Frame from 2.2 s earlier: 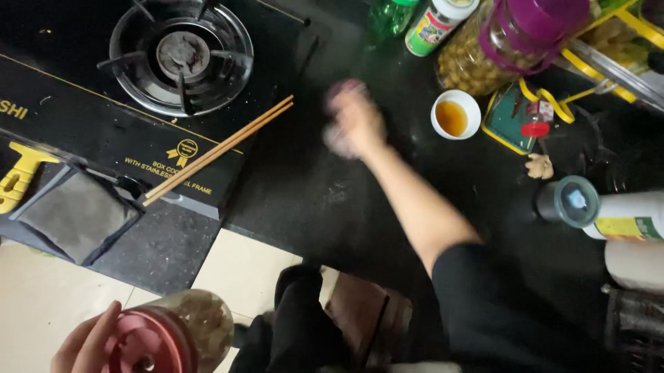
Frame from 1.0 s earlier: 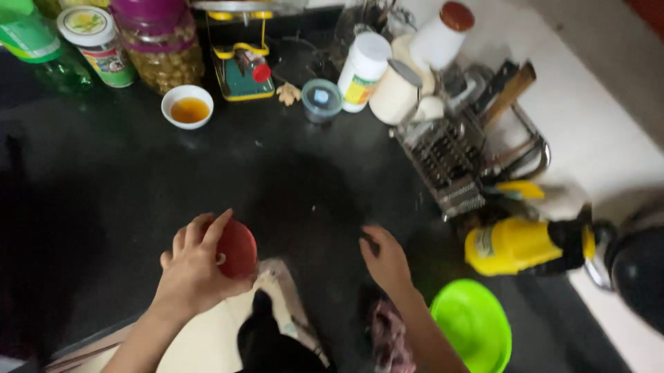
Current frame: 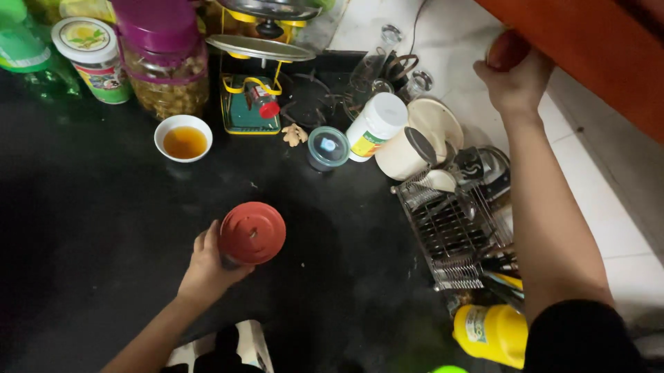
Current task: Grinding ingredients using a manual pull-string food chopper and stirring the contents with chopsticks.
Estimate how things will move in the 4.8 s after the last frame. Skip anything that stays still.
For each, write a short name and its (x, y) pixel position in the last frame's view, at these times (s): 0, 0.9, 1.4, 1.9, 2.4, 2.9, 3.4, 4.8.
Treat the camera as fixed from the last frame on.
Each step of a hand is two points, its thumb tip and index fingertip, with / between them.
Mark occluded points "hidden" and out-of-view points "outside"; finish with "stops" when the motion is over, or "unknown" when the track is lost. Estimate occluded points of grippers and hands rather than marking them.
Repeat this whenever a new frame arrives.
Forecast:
clear chopper jar: (234, 259) (227, 255) (221, 265) (228, 264) (212, 266) (209, 265) (221, 252) (221, 252)
red chopper lid: (252, 232) (212, 247) (203, 261) (211, 268) (194, 272) (192, 276) (209, 262) (209, 262)
white chopper motor unit with red cap: (505, 54) (276, 211) (266, 217) (272, 208) (263, 201) (255, 201) (277, 190) (273, 182)
left hand: (251, 269)/(211, 220) (292, 232)/(256, 189) (289, 236)/(256, 188) (288, 234)/(257, 186) (280, 229)/(247, 184) (275, 225)/(239, 181) (215, 222)/(190, 191) (179, 241)/(117, 204)
right hand: (477, 68)/(522, 34) (282, 213)/(306, 163) (281, 222)/(285, 170) (278, 204)/(302, 159) (267, 198)/(288, 149) (256, 206)/(272, 146) (246, 140)/(271, 135) (252, 132)/(262, 144)

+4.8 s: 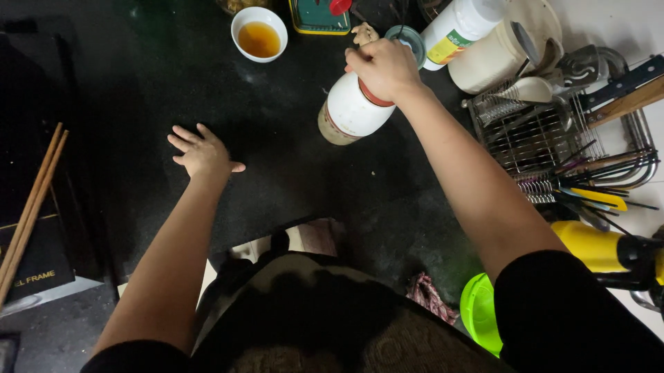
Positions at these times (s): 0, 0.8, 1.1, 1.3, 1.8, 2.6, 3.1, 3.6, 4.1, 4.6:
white chopper motor unit with red cap: (360, 102) (357, 105) (356, 102) (355, 103) (354, 99) (352, 95) (351, 96) (351, 95) (354, 95) (347, 96)
right hand: (348, 54)/(350, 71) (338, 63)/(352, 74) (341, 56)/(346, 70) (342, 54)/(346, 69) (338, 53)/(341, 48) (333, 47)/(338, 42) (334, 48)/(337, 43) (333, 48)/(338, 43) (337, 49)/(341, 46) (326, 50)/(333, 42)

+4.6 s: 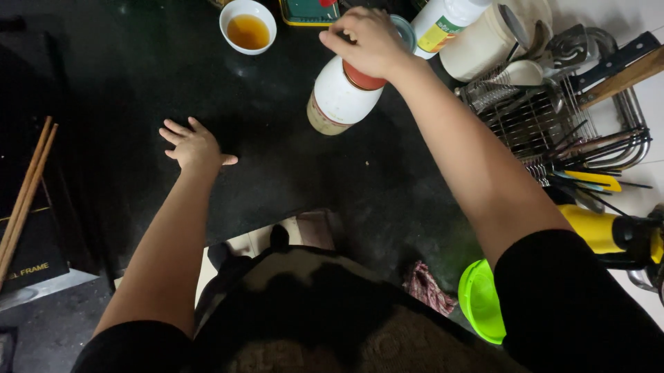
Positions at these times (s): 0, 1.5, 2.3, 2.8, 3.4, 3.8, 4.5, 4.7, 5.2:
right hand: (327, 39)/(334, 32) (329, 24)/(342, 31) (328, 35)/(339, 39) (332, 22)/(342, 25) (333, 39)/(344, 47) (330, 41)/(341, 45) (324, 43)/(337, 45) (324, 46)/(339, 47) (342, 54)/(349, 47)

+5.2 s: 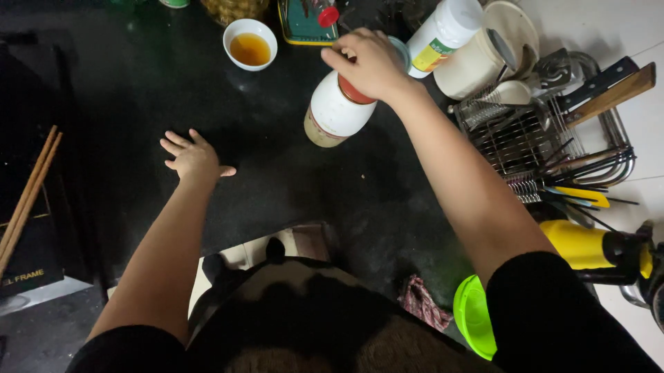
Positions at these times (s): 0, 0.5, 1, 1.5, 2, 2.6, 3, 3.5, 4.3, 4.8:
clear chopper jar: (322, 132) (322, 132) (322, 132) (322, 132) (338, 163) (329, 158) (314, 142) stops
red chopper lid: (322, 125) (322, 125) (322, 125) (322, 125) (330, 146) (322, 130) (303, 119) (300, 121) (304, 114) (305, 111)
white chopper motor unit with red cap: (343, 100) (364, 94) (378, 74) (415, 129) (431, 71) stops
left hand: (236, 171)/(190, 128) (237, 179)/(195, 133) (238, 178)/(196, 133) (314, 168)/(298, 123) (341, 172)/(318, 111) (343, 148)/(303, 107) (310, 109)/(290, 97) (319, 136)/(286, 89) (324, 140)/(287, 80) (316, 121)/(286, 76)
right hand: (327, 57)/(335, 49) (346, 105)/(362, 53) (366, 82)/(384, 34) (400, 152)/(401, 114) (322, 180)/(356, 129) (323, 178)/(342, 127) (340, 172)/(365, 126) (343, 115)/(318, 100) (333, 127)/(329, 123) (322, 145)/(321, 142)

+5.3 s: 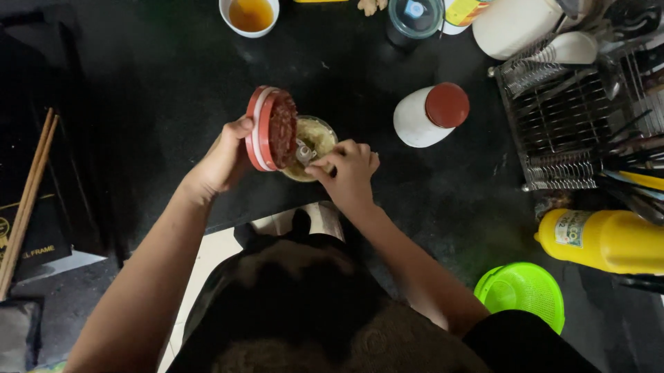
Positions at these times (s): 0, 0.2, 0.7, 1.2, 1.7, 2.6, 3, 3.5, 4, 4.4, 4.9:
red chopper lid: (271, 128) (269, 132) (273, 147) (269, 137) (275, 147) (246, 143) (247, 152) (246, 156) (248, 158) (243, 156) (206, 152)
left hand: (249, 119)/(279, 112) (240, 117)/(280, 113) (258, 112)/(292, 117) (256, 127)/(286, 121) (277, 174)/(270, 99) (264, 172)/(236, 99) (273, 185)/(245, 108) (285, 189)/(256, 120) (280, 191)/(251, 120) (274, 184)/(246, 117) (230, 166)/(190, 143)
right hand: (307, 170)/(319, 166) (310, 169)/(314, 163) (317, 134)/(289, 119) (323, 152)/(305, 132) (314, 175)/(306, 165) (310, 170)/(313, 163) (315, 175)/(307, 153) (302, 187)/(303, 175) (292, 192)/(293, 179) (304, 171)/(299, 168) (317, 183)/(321, 182)

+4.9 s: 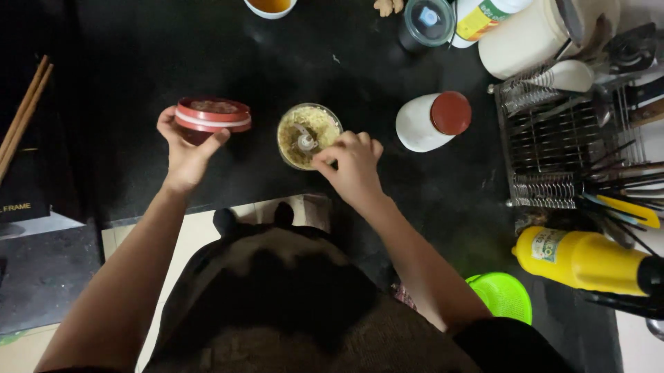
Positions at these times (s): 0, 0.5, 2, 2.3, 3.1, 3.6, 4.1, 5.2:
clear chopper jar: (309, 136) (309, 136) (309, 136) (309, 136) (309, 136) (309, 136) (309, 136) (297, 154)
red chopper lid: (213, 115) (216, 100) stops
pair of wooden chopsticks: (21, 122) (21, 122) (21, 122) (21, 122) (181, 126) (289, 123) (405, 173) (330, 157)
left hand: (224, 135)/(180, 104) (249, 170)/(199, 128) (280, 164)/(261, 120) (116, 129)/(89, 101) (176, 164)/(164, 146) (290, 155)/(284, 152) (310, 158)/(317, 141) (320, 186)/(300, 129)
right hand: (315, 163)/(320, 163) (325, 162)/(326, 154) (348, 174)/(344, 145) (365, 181)/(375, 157) (376, 147)/(334, 132) (359, 182)/(361, 162) (417, 167)/(418, 154) (325, 148)/(322, 145)

